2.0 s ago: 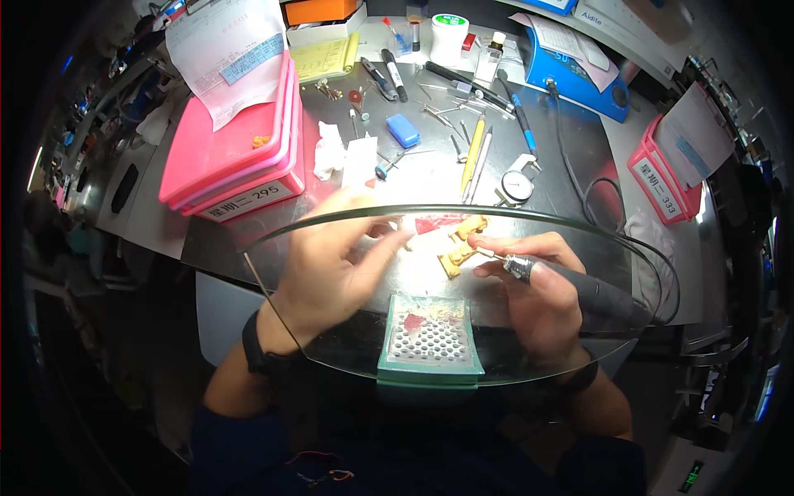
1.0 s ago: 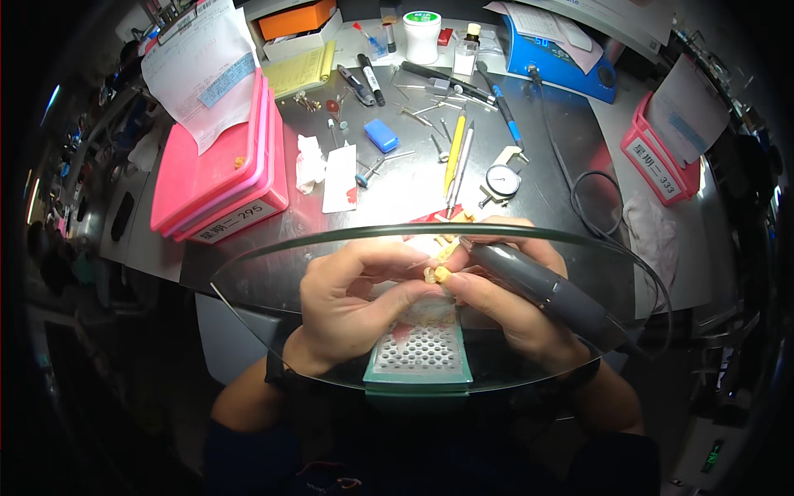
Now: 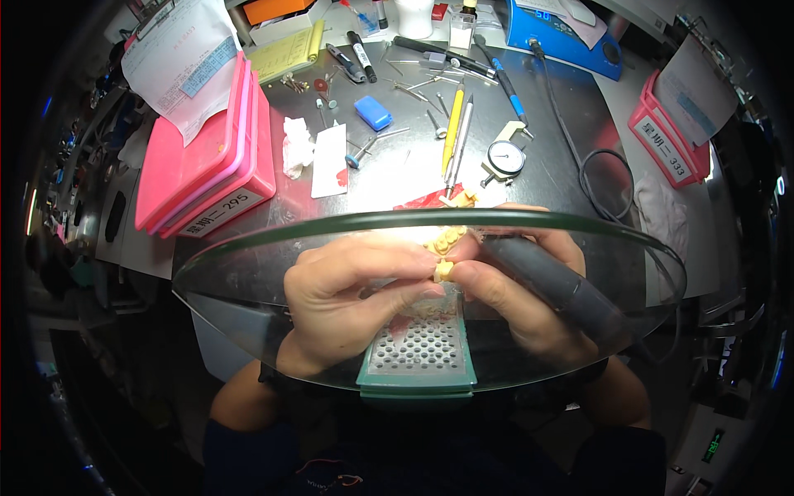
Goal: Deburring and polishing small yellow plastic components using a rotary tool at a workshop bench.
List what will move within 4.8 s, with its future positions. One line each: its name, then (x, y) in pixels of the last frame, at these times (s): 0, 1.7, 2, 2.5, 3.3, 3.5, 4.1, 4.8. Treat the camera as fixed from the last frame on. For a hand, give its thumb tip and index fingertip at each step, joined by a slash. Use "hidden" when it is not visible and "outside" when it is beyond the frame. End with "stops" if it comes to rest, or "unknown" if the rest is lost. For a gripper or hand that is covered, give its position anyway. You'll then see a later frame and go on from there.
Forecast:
dark grey rotary handpiece: (555, 285) (554, 302) (551, 304) (552, 299) (548, 303) (548, 297) (519, 271) (508, 296)
small yellow tooth piece: (443, 269) (442, 290) (430, 292) (421, 288) (431, 285) (430, 285) (423, 283) (416, 282)
left hand: (424, 289)/(421, 266) (430, 308)/(432, 271) (425, 311)/(413, 262) (428, 305)/(408, 271) (425, 300)/(412, 281) (426, 300)/(417, 275) (423, 297)/(412, 269) (421, 288)/(392, 276)
right hand: (464, 279)/(471, 221) (463, 304)/(479, 254) (463, 321)/(476, 256) (528, 307)/(488, 246) (500, 308)/(481, 264) (500, 299)/(476, 263) (519, 304)/(485, 254) (494, 336)/(470, 275)

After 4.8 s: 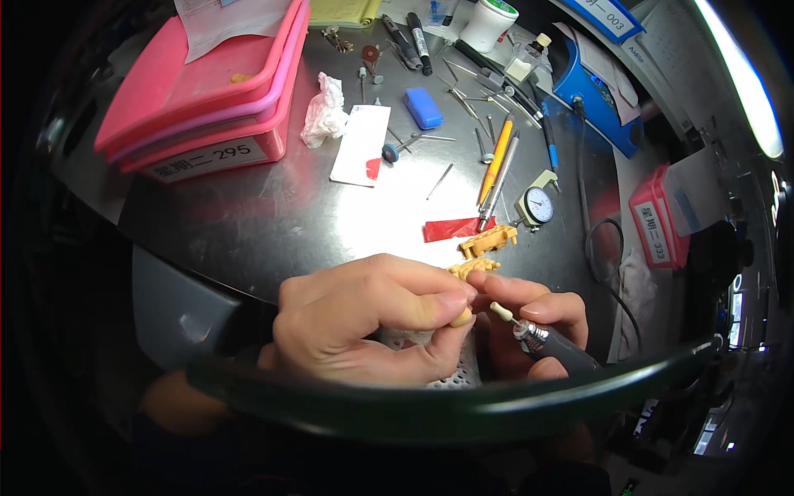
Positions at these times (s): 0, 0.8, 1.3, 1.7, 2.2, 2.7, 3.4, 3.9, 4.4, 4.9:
small yellow tooth piece: (462, 317) (468, 325) (469, 323) (470, 327) hidden hidden hidden hidden hidden (482, 326)
left hand: (454, 321)/(449, 310) (458, 327)/(442, 329) (458, 332)/(449, 326) (459, 337)/(447, 331) (463, 339)/(448, 331) (462, 338)/(445, 329) (470, 343)/(452, 334) (468, 344)/(458, 333) (451, 348)/(460, 325) (466, 342)/(456, 334)
right hand: (535, 384)/(522, 322) (534, 378)/(498, 328) (521, 380)/(497, 330) (527, 382)/(501, 329) (531, 379)/(506, 332) (532, 374)/(506, 329) (530, 373)/(509, 336) (576, 377)/(548, 321) (552, 378)/(535, 308) (543, 376)/(514, 329)

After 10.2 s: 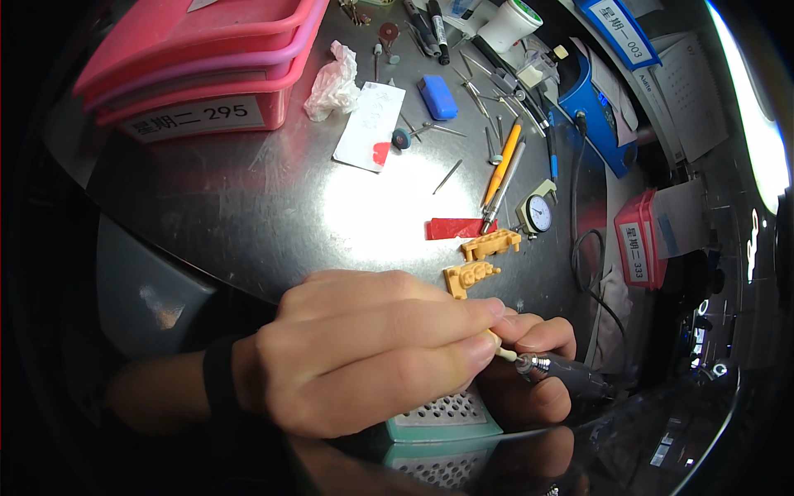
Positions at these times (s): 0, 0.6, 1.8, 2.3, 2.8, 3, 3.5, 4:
dark grey rotary handpiece: (567, 373) (550, 337) (561, 368) (550, 370) (560, 371) (550, 365) (565, 369) (568, 364)
small yellow tooth piece: (495, 340) hidden (488, 331) (476, 333) (490, 333) (483, 332) (487, 327) (491, 323)
left hand: (475, 357)/(473, 343) (458, 329)/(491, 303) (471, 349)/(477, 340) (469, 344)/(466, 335) (474, 349)/(472, 335) (469, 348)/(469, 331) (473, 345)/(494, 327) (468, 341)/(486, 324)
right hand: (549, 388)/(522, 341) (533, 368)/(521, 310) (545, 385)/(505, 334) (544, 384)/(502, 330) (545, 385)/(500, 333) (541, 382)/(500, 337) (569, 392)/(534, 336) (557, 381)/(534, 317)

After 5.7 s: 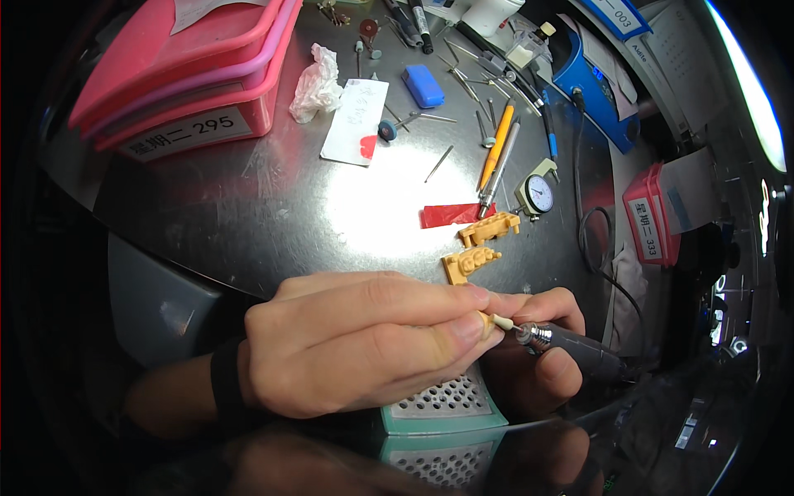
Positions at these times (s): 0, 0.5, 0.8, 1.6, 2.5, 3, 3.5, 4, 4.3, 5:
small yellow tooth piece: (486, 325) (493, 328) (489, 324) (478, 312) (479, 314) (480, 310) (481, 306) (481, 312) stops
left hand: (475, 342)/(467, 333) (472, 347)/(472, 333) (476, 335)/(482, 307) (464, 330)/(460, 326) (469, 329)/(467, 323) (474, 331)/(475, 304) (458, 329)/(468, 312) (463, 335)/(473, 320) (464, 335)/(472, 319) (467, 336)/(473, 326)
right hand: (557, 368)/(506, 320) (564, 368)/(517, 322) (572, 378)/(538, 313) (546, 367)/(503, 312) (543, 371)/(498, 319) (561, 372)/(531, 307) (544, 362)/(510, 306) (545, 371)/(508, 317) stops

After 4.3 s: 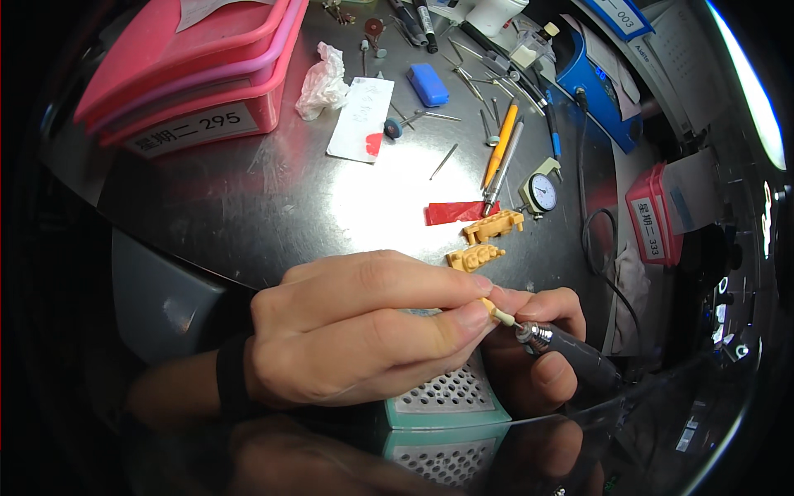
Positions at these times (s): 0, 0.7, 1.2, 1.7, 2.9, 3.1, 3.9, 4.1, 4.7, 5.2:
dark grey rotary handpiece: (568, 350) (568, 354) (578, 347) (573, 347) (590, 334) (587, 335) (559, 290) (553, 281) (554, 281) (559, 290)
small yellow tooth piece: (488, 306) (489, 312) (496, 323) (497, 316) (488, 303) (488, 304) hidden hidden hidden hidden
left hand: (470, 332)/(479, 315) (474, 332)/(480, 321) (463, 355)/(470, 341) (471, 348)/(491, 326) (459, 304)/(469, 274) (462, 306)/(480, 281) (461, 346)/(476, 307) (484, 354)/(485, 304) (475, 342)/(489, 304) (469, 340)/(475, 307)
right hand: (549, 366)/(512, 315) (551, 366)/(513, 320) (587, 364)/(537, 311) (567, 371)/(528, 315) (506, 320)/(545, 255) (508, 326)/(539, 262) unknown

